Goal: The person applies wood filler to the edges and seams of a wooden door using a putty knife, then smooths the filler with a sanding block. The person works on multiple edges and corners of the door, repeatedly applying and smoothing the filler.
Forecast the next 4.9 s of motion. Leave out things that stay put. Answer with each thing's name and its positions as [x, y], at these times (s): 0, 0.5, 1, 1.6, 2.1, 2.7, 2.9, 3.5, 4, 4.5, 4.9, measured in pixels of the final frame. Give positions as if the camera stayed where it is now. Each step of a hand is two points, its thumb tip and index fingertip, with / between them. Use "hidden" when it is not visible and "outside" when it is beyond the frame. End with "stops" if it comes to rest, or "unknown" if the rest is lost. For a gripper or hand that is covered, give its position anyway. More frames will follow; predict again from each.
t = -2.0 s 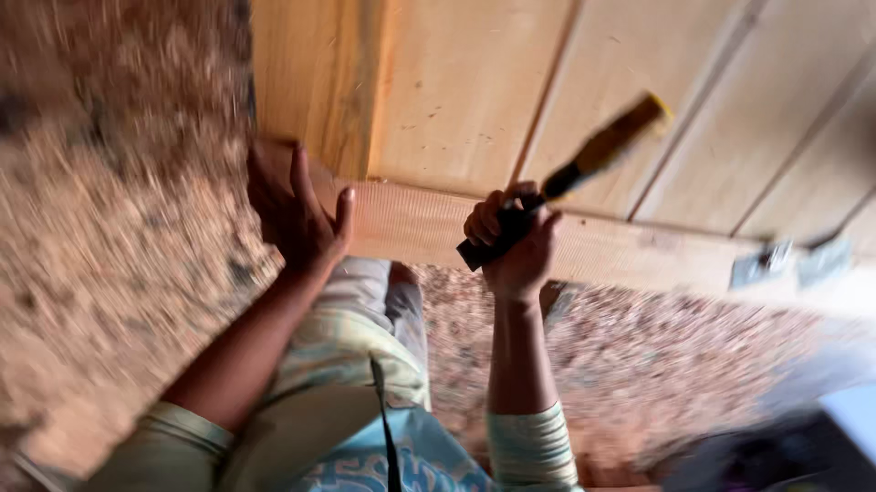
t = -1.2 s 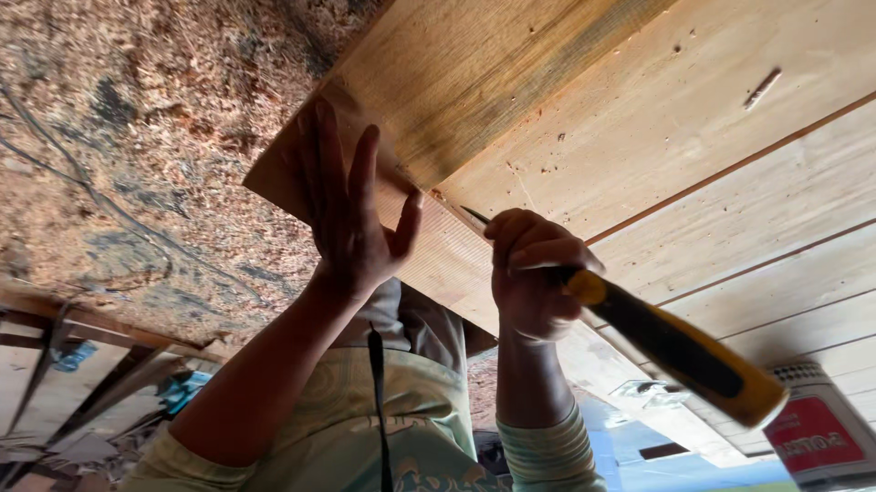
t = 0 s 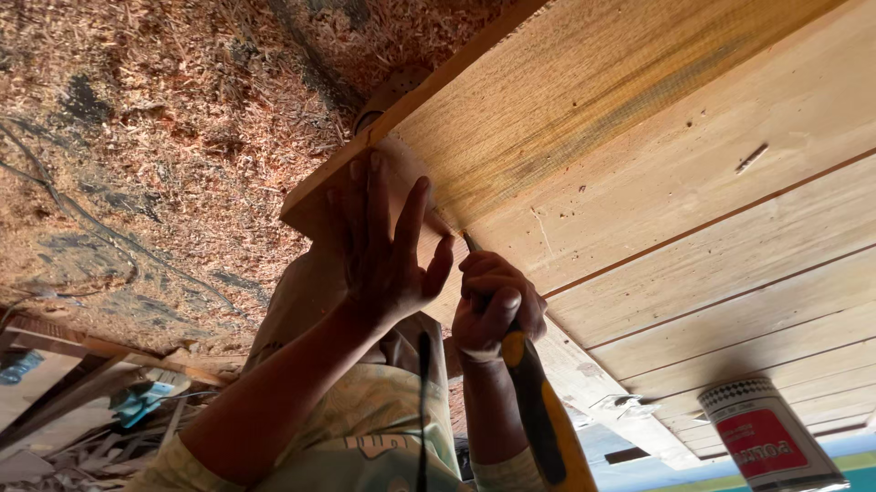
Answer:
chisel with yellow and black handle: [519, 353] [663, 417] [588, 489] [575, 392] [590, 395] [597, 398] stops
left hand: [447, 230]/[419, 173] [469, 265]/[478, 244] [479, 267]/[474, 263] [481, 395]/[507, 379] [400, 389]/[404, 373] [356, 383]/[340, 371] [396, 402]/[378, 395] outside [579, 485]/[592, 479] [643, 431]/[640, 421] [643, 438]/[640, 428]
right hand: [522, 291]/[475, 282] [682, 372]/[636, 363] [617, 475]/[599, 464] [583, 412]/[575, 399] [599, 411]/[599, 399] [483, 489]/[500, 481] outside outside outside [628, 437]/[621, 430] [642, 432]/[666, 426]

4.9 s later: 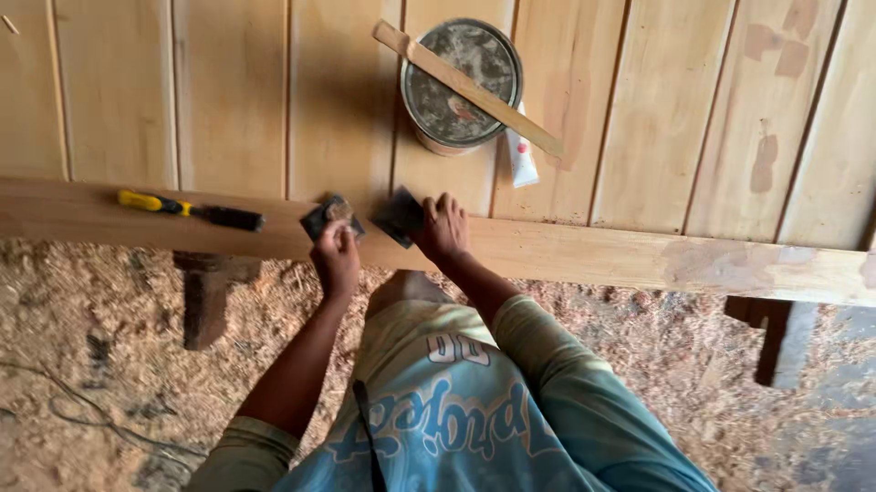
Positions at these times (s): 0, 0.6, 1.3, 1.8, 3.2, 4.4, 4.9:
plain metal scraper plate: [401, 216] [673, 279] [643, 223] [617, 282] outside [688, 451] [680, 399]
small white and red hardener tube: [521, 150] [511, 152] [565, 213] [537, 319] outside [575, 437] [561, 329]
left hand: [346, 228]/[346, 224] [520, 135]/[488, 140] [557, 210]/[566, 178] [530, 301]/[554, 288] outside [645, 481]/outside [590, 361]/[593, 347]
right hand: [405, 236]/[423, 210] [692, 263]/[685, 256] [660, 210]/[652, 211] [645, 269]/[650, 250] outside [698, 431]/[668, 401] [702, 378]/[688, 359]

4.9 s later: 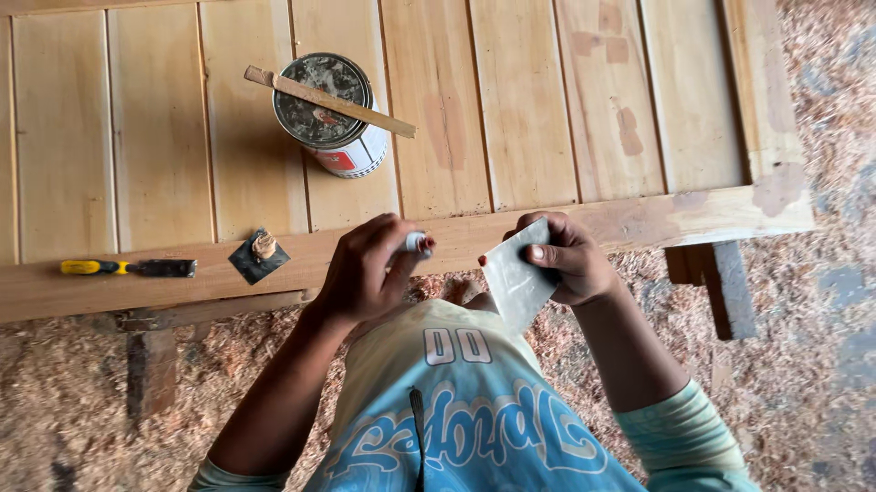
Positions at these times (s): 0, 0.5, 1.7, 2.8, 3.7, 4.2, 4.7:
metal scraper plate with filler blob: [259, 257] [259, 257] [229, 259] [229, 305] outside outside outside
plain metal scraper plate: [521, 276] [560, 263] [501, 211] [350, 225] outside outside outside
small white and red hardener tube: [408, 243] [400, 228] [392, 188] stops
left hand: [417, 248]/[419, 238] [436, 215]/[426, 215] [256, 273]/[228, 259] [269, 298]/[265, 290] outside outside outside
right hand: [532, 251]/[521, 241] [574, 254]/[573, 244] [511, 195]/[500, 188] [346, 212]/[332, 198] outside outside outside

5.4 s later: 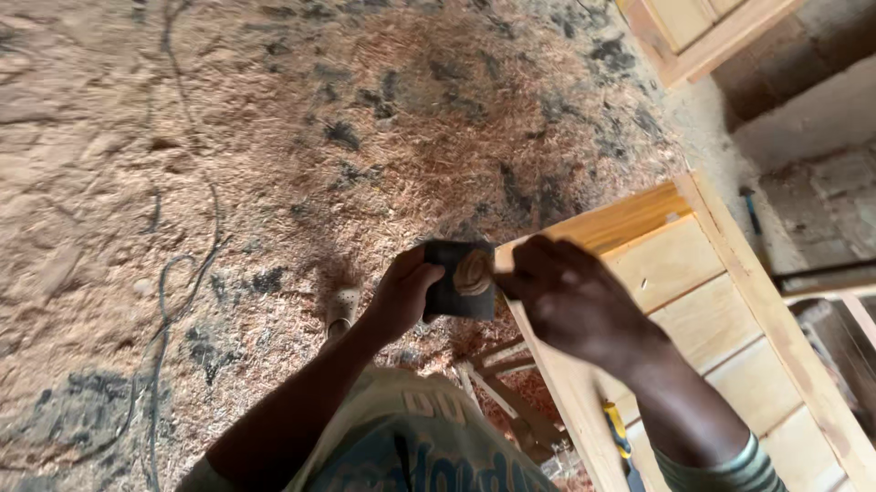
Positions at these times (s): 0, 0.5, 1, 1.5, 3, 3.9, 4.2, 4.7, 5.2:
metal scraper plate with filler blob: [458, 279] [466, 142] [570, 48] [662, 35] outside outside outside outside outside
plain metal scraper plate: [509, 280] [489, 79] outside outside outside outside outside outside outside
left hand: [436, 265]/[453, 258] [449, 119]/[468, 121] [561, 28]/[571, 41] [659, 15]/[654, 29] outside outside outside outside outside
right hand: [521, 292]/[489, 279] [499, 81]/[466, 62] outside outside outside outside outside outside outside

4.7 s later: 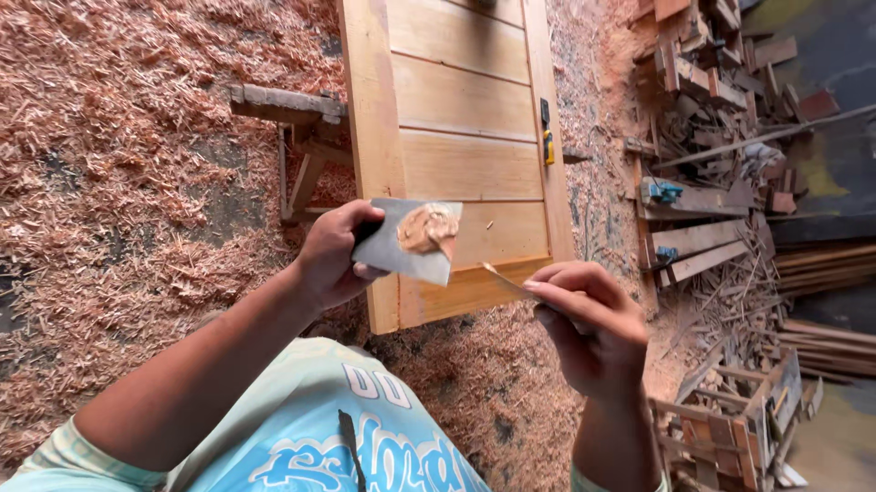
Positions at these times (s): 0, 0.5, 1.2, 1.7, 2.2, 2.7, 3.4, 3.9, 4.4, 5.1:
metal scraper plate with filler blob: [409, 239] [419, 272] [436, 256] [460, 229] [498, 225] [465, 211] [445, 254] [436, 225] [477, 242] [429, 268]
plain metal scraper plate: [531, 294] [548, 278] [475, 275] [563, 277] [563, 284] [592, 269] [494, 268] [561, 286] [532, 290] [482, 316]
left hand: [378, 210]/[392, 224] [400, 231]/[419, 232] [430, 224]/[438, 245] [424, 206]/[442, 195] [462, 204]/[476, 202] [427, 198]/[430, 203] [440, 234]/[454, 239] [413, 211]/[423, 210] [447, 227]/[450, 226] [413, 243]/[417, 244]
right hand: [530, 305]/[529, 289] [552, 272]/[549, 256] [475, 280]/[466, 266] [571, 287]/[571, 270] [565, 289]/[563, 274] [601, 273]/[608, 252] [498, 251]/[497, 242] [568, 290]/[571, 278] [530, 295]/[534, 284] [488, 333]/[475, 313]

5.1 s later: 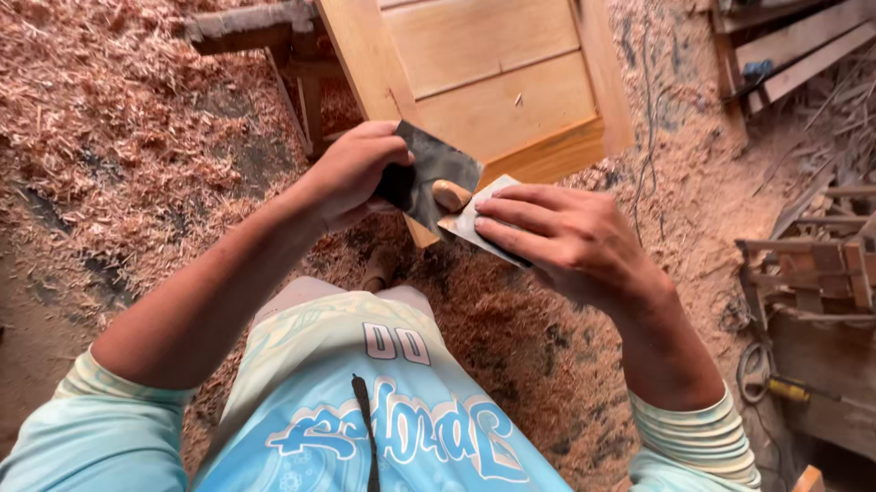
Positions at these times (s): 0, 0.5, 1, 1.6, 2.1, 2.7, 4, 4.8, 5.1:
metal scraper plate with filler blob: [430, 178] [400, 121] [353, 110] outside [303, 2] [312, 34] [336, 40] [346, 46] [334, 67]
plain metal scraper plate: [489, 221] [496, 213] [432, 178] [385, 92] [368, 84] [407, 126] [400, 45] [403, 116] [416, 149]
left hand: [403, 154]/[408, 153] [378, 105]/[384, 102] [329, 96]/[345, 90] outside outside [299, 13]/[310, 14] [330, 11]/[343, 21] [340, 24]/[341, 25] [322, 50]/[327, 51]
right hand: [501, 238]/[479, 220] [502, 219]/[491, 204] [435, 178]/[433, 174] [387, 92]/[384, 99] [375, 95]/[375, 83] [399, 126]/[401, 125] [398, 48]/[396, 29] [403, 128]/[404, 115] [411, 159]/[415, 148]

